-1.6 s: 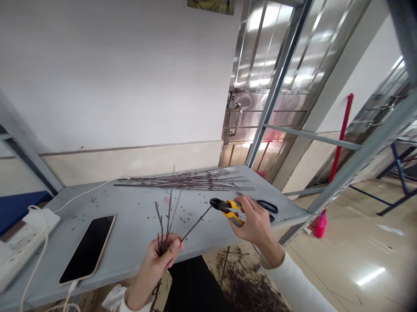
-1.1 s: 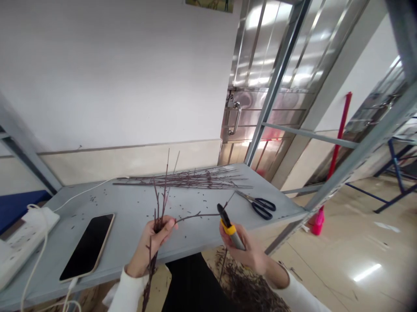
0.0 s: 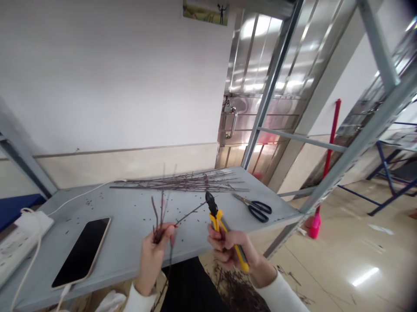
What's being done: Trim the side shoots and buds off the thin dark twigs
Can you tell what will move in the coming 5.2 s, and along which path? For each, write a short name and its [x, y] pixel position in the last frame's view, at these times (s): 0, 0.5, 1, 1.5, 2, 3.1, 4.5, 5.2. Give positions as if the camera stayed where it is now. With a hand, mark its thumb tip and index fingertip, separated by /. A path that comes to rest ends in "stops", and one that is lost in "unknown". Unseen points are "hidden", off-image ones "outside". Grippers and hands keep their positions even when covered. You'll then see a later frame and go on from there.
yellow-handled cutting pliers: [220, 224] [221, 235] [232, 217] [270, 230] [349, 257] [229, 220] [214, 188] [207, 192]
branched thin dark twigs: [159, 236] [172, 238] [161, 239] [151, 236] [158, 240] [183, 230] [186, 232] [181, 232]
left hand: [173, 225]/[174, 230] [189, 230]/[188, 239] [180, 231]/[179, 245] [171, 222]/[169, 233] [174, 230]/[175, 230] [183, 220]/[188, 221] [195, 217]/[189, 219] [190, 217]/[189, 215]
right hand: [228, 250]/[222, 237] [230, 272]/[222, 257] [233, 231]/[234, 223] unknown

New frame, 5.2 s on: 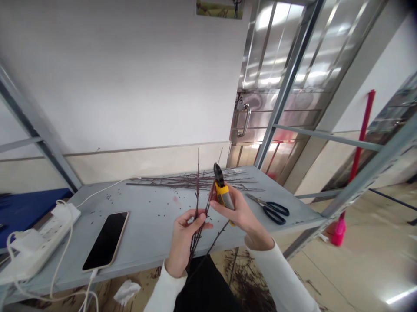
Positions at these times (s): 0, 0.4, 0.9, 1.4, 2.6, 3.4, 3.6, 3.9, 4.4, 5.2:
yellow-handled cutting pliers: [223, 190] [229, 191] [243, 184] [254, 188] hidden [222, 223] [226, 225] [232, 231] [232, 212] [235, 230]
branched thin dark twigs: [197, 228] [194, 227] [194, 225] [194, 231] [201, 230] [197, 221] [196, 220] [200, 220] [194, 225] [201, 227]
left hand: [205, 214]/[204, 212] [198, 210]/[196, 214] [197, 211]/[198, 211] [203, 214]/[203, 218] [213, 213]/[210, 221] [207, 208]/[205, 211] [207, 209]/[205, 211] [213, 211]/[211, 214] [212, 214]/[214, 221] [214, 219]/[214, 225]
right hand: [209, 203]/[215, 197] [214, 198]/[219, 197] [225, 191]/[230, 188] [245, 197]/[245, 191] unknown

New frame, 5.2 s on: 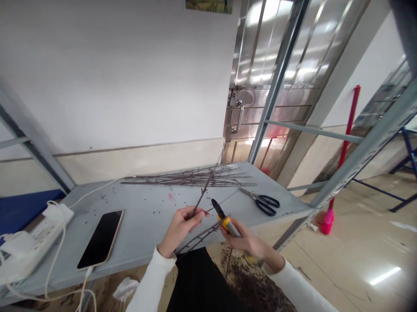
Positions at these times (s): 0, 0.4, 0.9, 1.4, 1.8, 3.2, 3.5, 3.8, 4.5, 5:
yellow-handled cutting pliers: [227, 223] [224, 216] [258, 234] [311, 225] [284, 205] [236, 185] [237, 185] [237, 185] [229, 186] [228, 191]
branched thin dark twigs: [194, 221] [181, 226] [176, 226] [189, 220] [194, 215] [200, 222] [199, 223] [201, 224] [200, 220] [197, 222]
left hand: [206, 212]/[206, 218] [201, 214]/[197, 226] [192, 208]/[190, 218] [200, 211]/[197, 208] [199, 209]/[200, 207] [208, 212]/[209, 215] [208, 213]/[209, 216] [210, 215]/[210, 220] [208, 197]/[207, 196] [208, 191]/[207, 185]
right hand: [232, 245]/[228, 234] [231, 228]/[229, 220] [248, 266]/[247, 250] [291, 218]/[293, 215] [264, 207]/[266, 200] [243, 197]/[235, 189] [245, 199]/[235, 196] [242, 197]/[237, 192] [230, 195]/[230, 186] [230, 209]/[230, 202]

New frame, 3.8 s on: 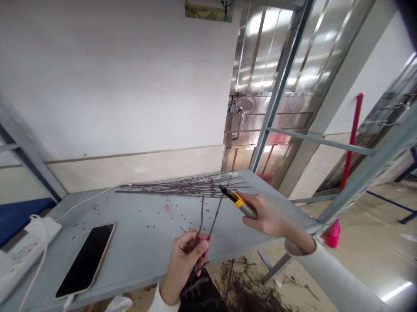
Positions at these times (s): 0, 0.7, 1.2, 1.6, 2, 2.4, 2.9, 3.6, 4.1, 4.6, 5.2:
yellow-handled cutting pliers: [238, 202] [230, 202] [229, 210] [235, 212] [234, 208] [235, 207] [240, 212] [239, 224] [235, 212] [235, 228] [232, 213]
branched thin dark twigs: [198, 249] [197, 244] [194, 247] [196, 255] [202, 264] [198, 264] [182, 278] [202, 272] [187, 267] [173, 279] [180, 282]
left hand: [208, 239]/[209, 242] [207, 217]/[205, 214] [207, 210]/[206, 201] [214, 220]/[212, 214] [211, 207]/[216, 206] [219, 206]/[220, 205] [222, 215]/[224, 225] [227, 216]/[220, 232] [220, 213]/[210, 224] [216, 222]/[204, 232] [218, 207]/[219, 221]
right hand: [244, 216]/[239, 210] [231, 213]/[231, 203] [232, 232]/[231, 224] [243, 239]/[238, 227] [238, 229]/[238, 222] [240, 226]/[239, 218] [246, 224]/[240, 212] [256, 253]/[245, 240] [249, 218]/[242, 207] [243, 249]/[241, 237] [238, 232]/[239, 223]

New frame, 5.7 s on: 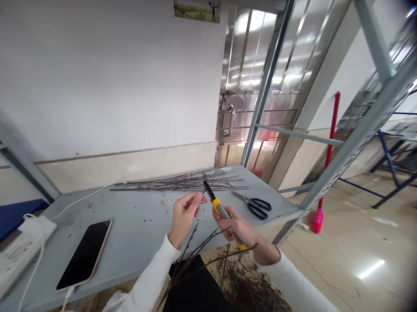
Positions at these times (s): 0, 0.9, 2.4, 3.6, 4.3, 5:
yellow-handled cutting pliers: [218, 206] [225, 205] [218, 205] [218, 207] [216, 216] [284, 198]
branched thin dark twigs: [187, 257] [181, 255] [185, 260] [187, 266] [201, 265] [196, 268]
left hand: [202, 193]/[205, 204] [205, 200]/[201, 214] [202, 203]/[199, 217] [203, 202]/[202, 214] [201, 210]/[206, 205] [195, 210]/[199, 203]
right hand: [220, 226]/[219, 218] [232, 218]/[231, 211] [223, 216]/[223, 208] [220, 220]/[221, 214] [224, 241]/[219, 227] [260, 203]/[270, 197]

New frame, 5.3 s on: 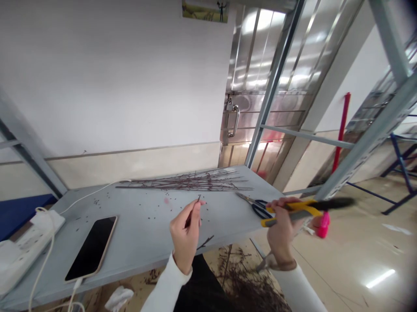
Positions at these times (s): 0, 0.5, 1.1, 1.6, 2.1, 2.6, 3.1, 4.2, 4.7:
yellow-handled cutting pliers: [305, 209] [219, 209] [218, 215] stops
branched thin dark twigs: [197, 258] [193, 263] [200, 251] [188, 255] [192, 255] [189, 218] [188, 228] [188, 229] [183, 240]
left hand: [197, 207]/[204, 204] [192, 195]/[197, 191] [192, 174]/[195, 173] [188, 177]/[189, 174] [156, 199]/[153, 185] [169, 267]/[170, 259] [159, 254]/[177, 245] [163, 305]/[165, 300] unknown
right hand: [275, 203]/[286, 202] [222, 218]/[220, 208] [237, 221]/[229, 216] [195, 272]/[193, 266] [186, 251]/[182, 257] [188, 207]/[182, 211] [193, 222]/[187, 216] [180, 239]/[183, 234] [182, 242]/[182, 246]

